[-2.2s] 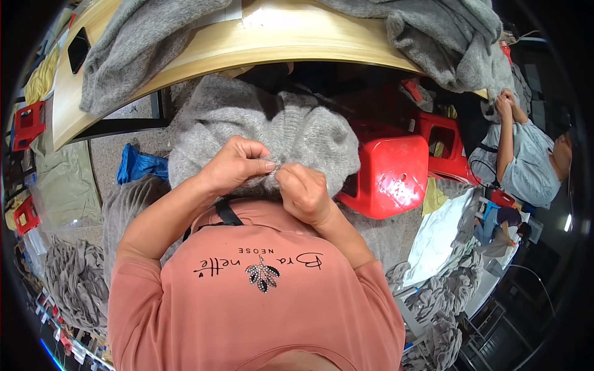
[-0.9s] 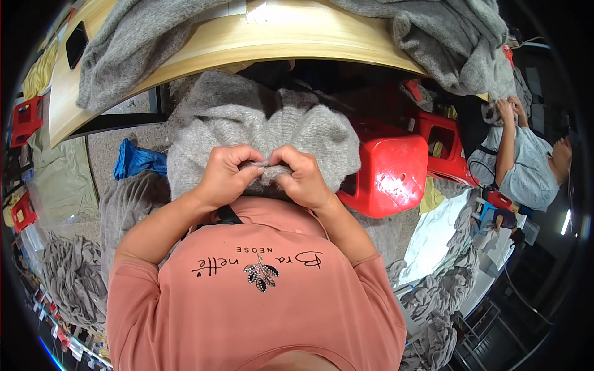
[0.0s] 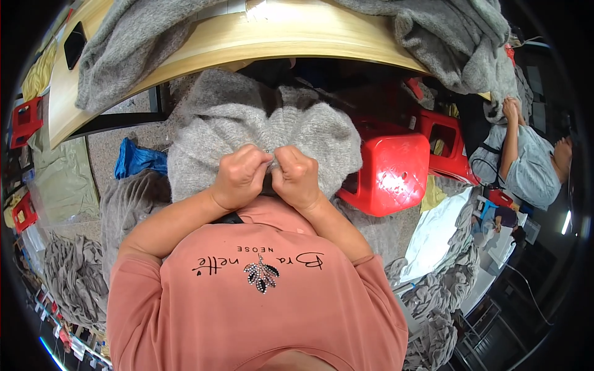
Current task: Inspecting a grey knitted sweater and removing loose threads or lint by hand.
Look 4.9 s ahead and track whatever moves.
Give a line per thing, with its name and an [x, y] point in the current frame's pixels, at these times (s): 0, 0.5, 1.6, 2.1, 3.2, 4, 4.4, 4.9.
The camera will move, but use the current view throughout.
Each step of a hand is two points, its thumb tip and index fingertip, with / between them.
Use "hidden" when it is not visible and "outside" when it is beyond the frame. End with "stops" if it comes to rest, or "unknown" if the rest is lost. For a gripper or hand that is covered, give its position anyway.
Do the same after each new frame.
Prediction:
grey knitted sweater: [265, 128] [267, 130] [273, 138] [275, 136] [271, 130] stops
left hand: [264, 161]/[267, 159] [249, 145]/[243, 144] [264, 175]/[267, 170] [277, 161]/[280, 155] [276, 164]/[277, 160] [274, 149]/[272, 149] [278, 142]/[276, 143] [276, 148]/[279, 145]
right hand: [282, 165]/[276, 154] [305, 166]/[302, 153] [357, 173]/[352, 164] [346, 198]/[339, 187] [301, 170]/[286, 158] [293, 167]/[284, 150] [296, 165]/[290, 147] [300, 166]/[290, 154]

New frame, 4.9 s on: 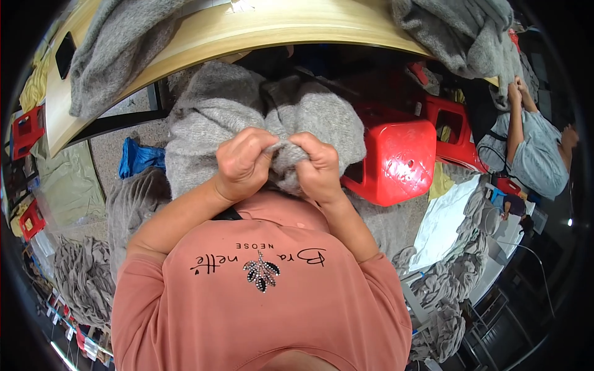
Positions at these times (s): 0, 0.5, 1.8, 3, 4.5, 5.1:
grey knitted sweater: [265, 121] [268, 122] [266, 123] [264, 122] [266, 120] [275, 127]
left hand: [271, 141]/[273, 138] [263, 151]/[269, 147] [268, 155]/[269, 155] [256, 170]/[267, 167] [266, 168]/[266, 164] [243, 109]/[251, 106]
right hand: [298, 158]/[286, 146] [288, 157]/[280, 142] [291, 170]/[282, 158] [291, 183]/[283, 162] [272, 163]/[279, 150] [317, 165]/[320, 147]

